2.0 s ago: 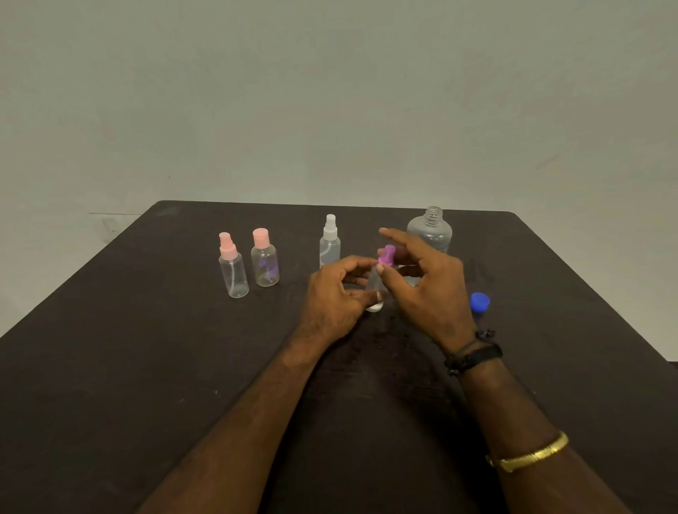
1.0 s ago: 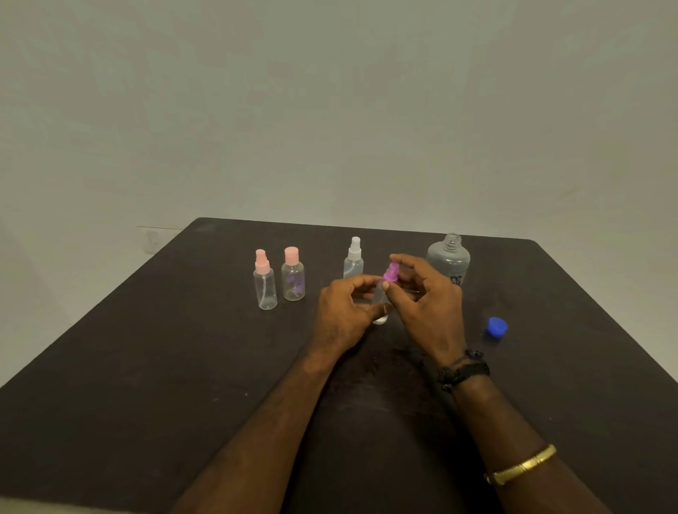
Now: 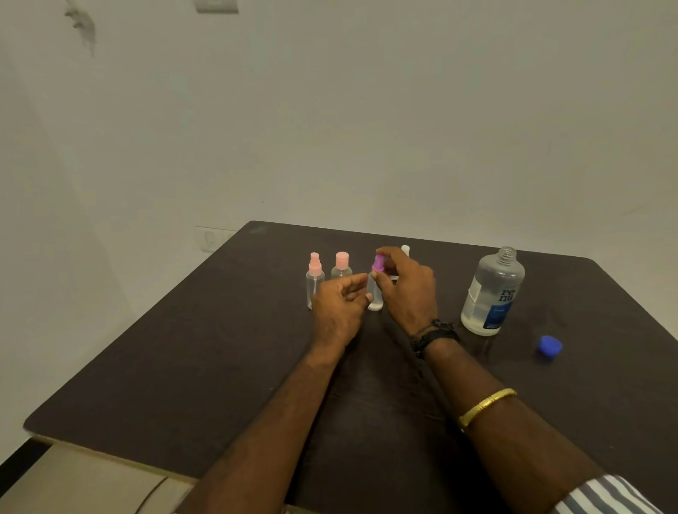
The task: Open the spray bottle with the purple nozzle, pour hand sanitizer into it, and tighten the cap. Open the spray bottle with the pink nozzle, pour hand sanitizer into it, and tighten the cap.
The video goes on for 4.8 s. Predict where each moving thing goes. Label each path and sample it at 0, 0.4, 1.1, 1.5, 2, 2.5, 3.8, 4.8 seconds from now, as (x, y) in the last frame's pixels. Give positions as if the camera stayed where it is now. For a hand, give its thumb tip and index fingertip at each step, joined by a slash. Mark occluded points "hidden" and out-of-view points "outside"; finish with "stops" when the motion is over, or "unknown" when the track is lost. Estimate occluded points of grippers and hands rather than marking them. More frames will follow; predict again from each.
small clear bottle with purple label: (341, 273) (341, 273) (341, 273) (347, 286) (402, 314) (442, 334) stops
pink screw cap: (342, 260) (342, 260) (342, 260) (351, 261) (407, 280) (449, 301) (455, 302) (488, 302)
left hand: (370, 293)/(362, 273) (370, 293)/(360, 272) (335, 288)/(329, 280) (349, 289)/(334, 270) (413, 298)/(397, 284) (448, 322)/(439, 313) (452, 322)/(443, 308) (460, 329)/(440, 305)
right hand: (376, 270)/(379, 251) (375, 271)/(383, 249) (345, 256)/(339, 249) (354, 258)/(349, 254) (408, 277)/(404, 269) (436, 299)/(449, 294) (447, 305)/(444, 295) (484, 302)/(475, 296)

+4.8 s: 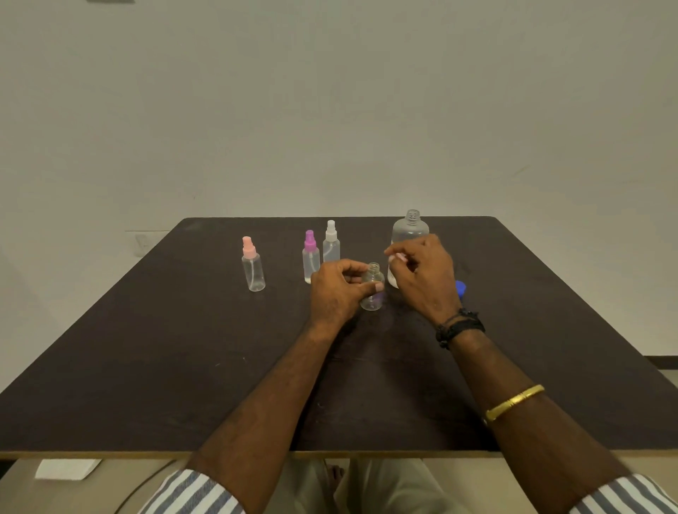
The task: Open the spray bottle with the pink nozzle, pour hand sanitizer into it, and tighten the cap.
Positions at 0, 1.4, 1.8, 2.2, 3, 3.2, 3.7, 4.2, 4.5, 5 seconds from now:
pink screw cap: (399, 258) (404, 298) stops
right hand: (398, 258)/(390, 255) (392, 246)/(420, 217) (393, 251)/(408, 217) (401, 259)/(392, 228) (411, 267)/(390, 240) (413, 269)/(389, 240) (415, 265)/(390, 239) (418, 260)/(390, 236) stops

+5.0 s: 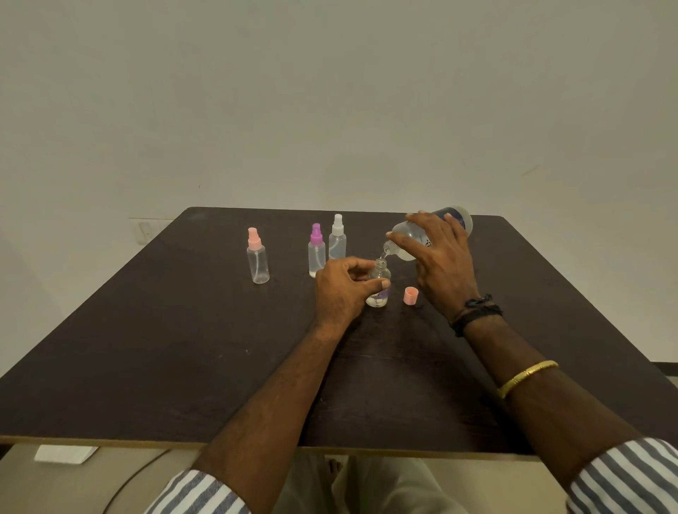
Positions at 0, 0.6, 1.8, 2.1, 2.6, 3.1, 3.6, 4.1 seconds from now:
right hand: (427, 254)/(398, 231) (425, 253)/(398, 230) (426, 256)/(397, 233) (426, 258)/(397, 233) (427, 262)/(397, 233) (425, 258)/(396, 234) (425, 263)/(397, 234) (425, 267)/(396, 235)

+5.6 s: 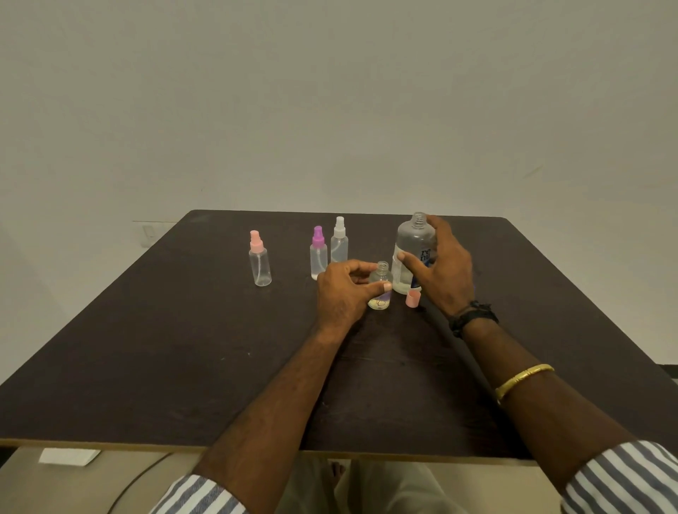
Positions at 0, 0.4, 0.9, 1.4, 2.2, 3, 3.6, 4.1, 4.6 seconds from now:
pink screw cap: (413, 298) (413, 298) (413, 295) (407, 257) (382, 263) stops
right hand: (399, 252)/(423, 219) (395, 269)/(437, 236) (405, 295)/(425, 276) (406, 255)/(399, 246) (386, 260)/(381, 250) (372, 265)/(384, 256) (375, 259)/(378, 245) (377, 259)/(380, 252) (370, 265)/(380, 248)

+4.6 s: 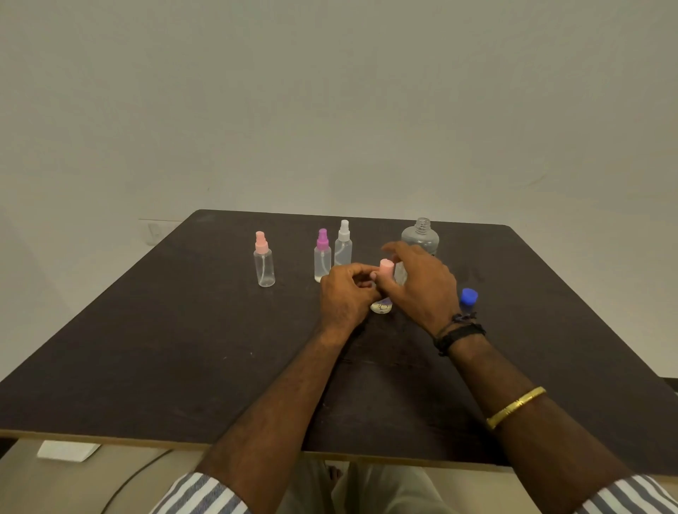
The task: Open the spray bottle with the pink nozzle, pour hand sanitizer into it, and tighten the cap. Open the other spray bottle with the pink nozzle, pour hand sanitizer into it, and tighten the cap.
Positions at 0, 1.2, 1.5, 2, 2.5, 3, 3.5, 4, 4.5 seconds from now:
small clear bottle with purple label: (382, 294) (383, 294) (383, 294) (351, 282) (309, 266) (296, 270) stops
pink screw cap: (387, 267) (386, 267) (386, 266) (356, 255) (314, 240) (299, 245) (296, 247) stops
left hand: (386, 284)/(378, 271) (388, 286)/(379, 270) (390, 283)/(380, 270) (359, 276)/(347, 258) (306, 273)/(292, 261) (292, 274)/(282, 263) (285, 275)/(274, 262) (273, 266)/(249, 248) (270, 262)/(260, 248)
right hand: (375, 269)/(385, 252) (380, 267)/(385, 257) (380, 267)/(384, 255) (349, 255)/(353, 247) (309, 240)/(312, 230) (295, 246)/(297, 238) (290, 246)/(295, 237) (273, 243)/(273, 225) (273, 252)/(268, 233)

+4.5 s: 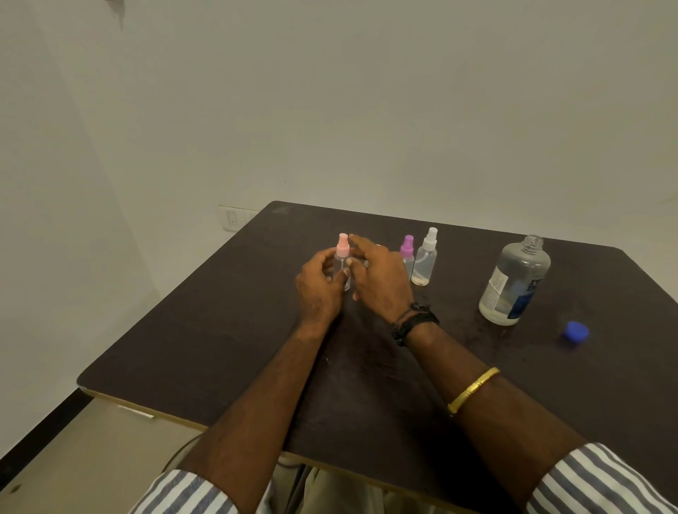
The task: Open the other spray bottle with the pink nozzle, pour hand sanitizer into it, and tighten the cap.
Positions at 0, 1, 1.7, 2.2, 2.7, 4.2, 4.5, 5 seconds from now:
slim clear spray bottle: (342, 270) (407, 297) (470, 315) (473, 317) (474, 316) (454, 300) (460, 303) (466, 308)
pink spray nozzle with tube: (343, 245) (412, 262) (478, 281) (482, 283) (485, 283) (508, 296) (488, 316) (482, 323)
left hand: (349, 264)/(339, 249) (419, 289)/(398, 272) (478, 312)/(459, 292) (477, 313)/(465, 293) (475, 311)/(465, 286) (459, 298)/(440, 274) (466, 304)/(446, 279) (471, 309)/(453, 282)
right hand: (355, 255)/(351, 234) (402, 263)/(415, 258) (462, 281)/(478, 279) (469, 284)/(482, 269) (479, 286)/(495, 269) (498, 293)/(501, 287) (476, 307)/(488, 309) (473, 317)/(487, 321)

